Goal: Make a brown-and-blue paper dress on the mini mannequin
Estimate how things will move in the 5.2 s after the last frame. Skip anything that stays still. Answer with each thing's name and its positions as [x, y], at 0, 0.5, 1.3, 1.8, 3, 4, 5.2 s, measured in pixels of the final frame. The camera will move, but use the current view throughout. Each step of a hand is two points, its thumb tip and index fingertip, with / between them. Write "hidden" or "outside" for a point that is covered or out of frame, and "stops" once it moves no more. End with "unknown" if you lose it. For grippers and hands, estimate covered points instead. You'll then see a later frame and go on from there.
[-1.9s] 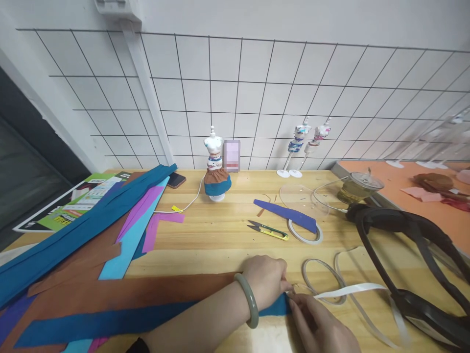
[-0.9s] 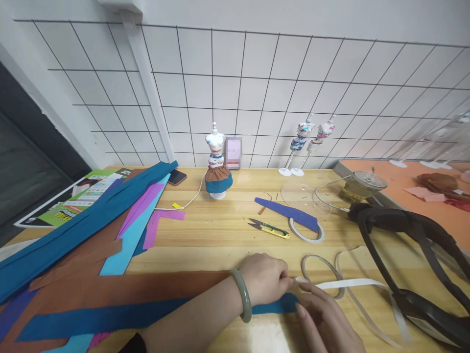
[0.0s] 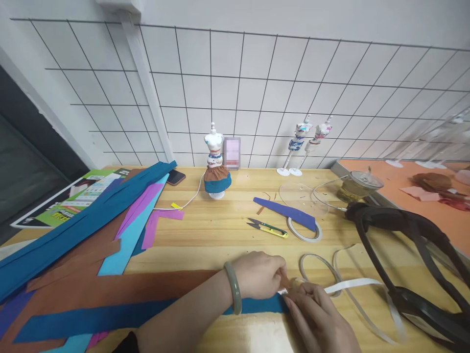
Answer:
left hand: [277, 276]/[284, 278] [276, 282]/[292, 283] [277, 288]/[297, 287] [279, 299]/[294, 286] [285, 315]/[299, 282] [285, 293]/[300, 278] [271, 283]/[263, 272]
right hand: [291, 305]/[286, 300] [293, 307]/[283, 295] [293, 295]/[289, 288] unknown

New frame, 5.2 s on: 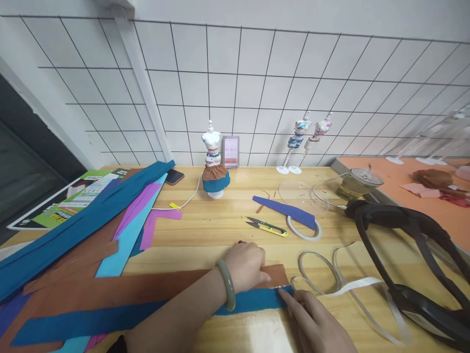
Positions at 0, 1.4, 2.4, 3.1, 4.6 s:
brown-and-blue paper strip: [151, 299] [158, 297] [160, 296] [160, 298] [144, 297]
thin roll of double-sided tape: [319, 273] [319, 273] [319, 273] [332, 278] hidden
white tape backing strip: [360, 282] [360, 282] [380, 295] [388, 298] [312, 276]
left hand: [270, 282]/[262, 272] [281, 297]/[270, 289] [270, 294]/[260, 282] [271, 306]/[259, 292] [250, 295]/[235, 280]
right hand: [299, 324]/[279, 295] [321, 307]/[309, 298] [308, 288]/[296, 275] [327, 304]/[311, 282] [310, 280]/[287, 256]

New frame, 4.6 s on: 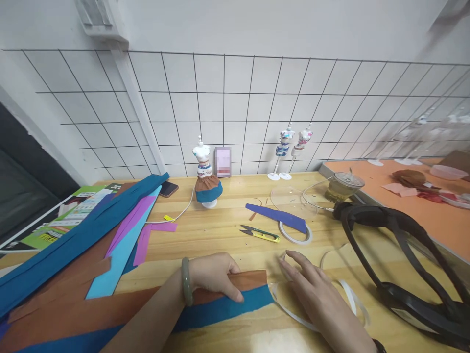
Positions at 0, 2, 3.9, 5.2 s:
brown-and-blue paper strip: [136, 314] [112, 317] [103, 314] [115, 312]
yellow-handled thread snips: [261, 234] hidden [287, 306] [265, 257]
left hand: [243, 304]/[228, 290] [229, 294]/[228, 286] [210, 273]/[218, 266] [232, 289]/[230, 273]

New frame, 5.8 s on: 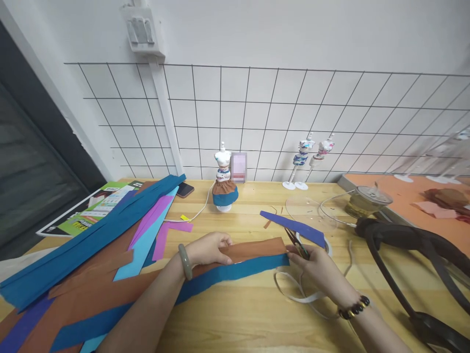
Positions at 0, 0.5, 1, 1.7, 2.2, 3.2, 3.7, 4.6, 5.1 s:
yellow-handled thread snips: [298, 246] [327, 297] [309, 288] [290, 279] [370, 299] [380, 310] [380, 310] hidden hidden
thin roll of double-sided tape: [317, 294] [317, 294] [317, 294] [317, 294] [317, 294] [317, 294] [317, 294] [322, 293] [278, 204]
white tape backing strip: [312, 297] [312, 297] [301, 329] [305, 318] outside hidden hidden hidden hidden
left hand: [231, 265]/[232, 250] [240, 246]/[239, 234] [276, 294]/[277, 291] [263, 281]/[269, 293] [260, 244]/[256, 248] outside unknown
right hand: [288, 251]/[284, 251] [316, 301]/[312, 302] unknown

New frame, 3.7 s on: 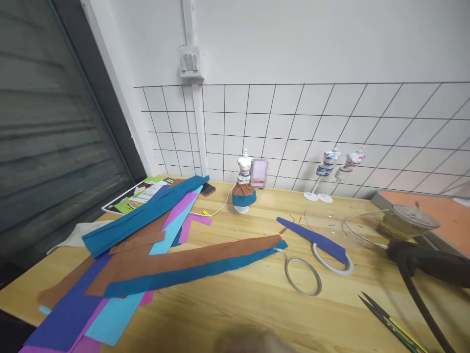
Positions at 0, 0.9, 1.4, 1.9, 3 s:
brown-and-blue paper strip: [192, 266] [193, 260] [195, 261] [197, 261] [207, 260]
thin roll of double-sided tape: [303, 276] [333, 298] [297, 212] hidden [291, 210]

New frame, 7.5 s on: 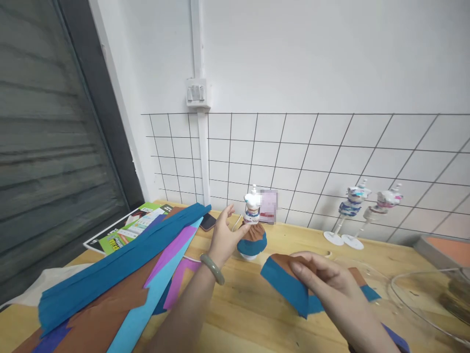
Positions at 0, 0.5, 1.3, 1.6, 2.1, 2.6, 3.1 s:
brown-and-blue paper strip: [317, 292] [335, 292] outside [354, 350] [340, 330] [334, 325] [333, 320]
mini mannequin with brown-and-blue skirt: [252, 223] [249, 226] [279, 321] [273, 301] [267, 300] [259, 281] [259, 282]
left hand: [248, 224]/[234, 205] [253, 221]/[241, 205] [268, 318]/[262, 280] [264, 297]/[269, 276] [280, 325]/[277, 283] [266, 289]/[265, 263] [264, 296]/[270, 270]
right hand: [289, 261]/[284, 267] [280, 265]/[281, 280] [314, 330]/outside [301, 312]/[302, 340] [284, 310]/[288, 333] [278, 302]/[300, 333] [280, 286]/[282, 303]

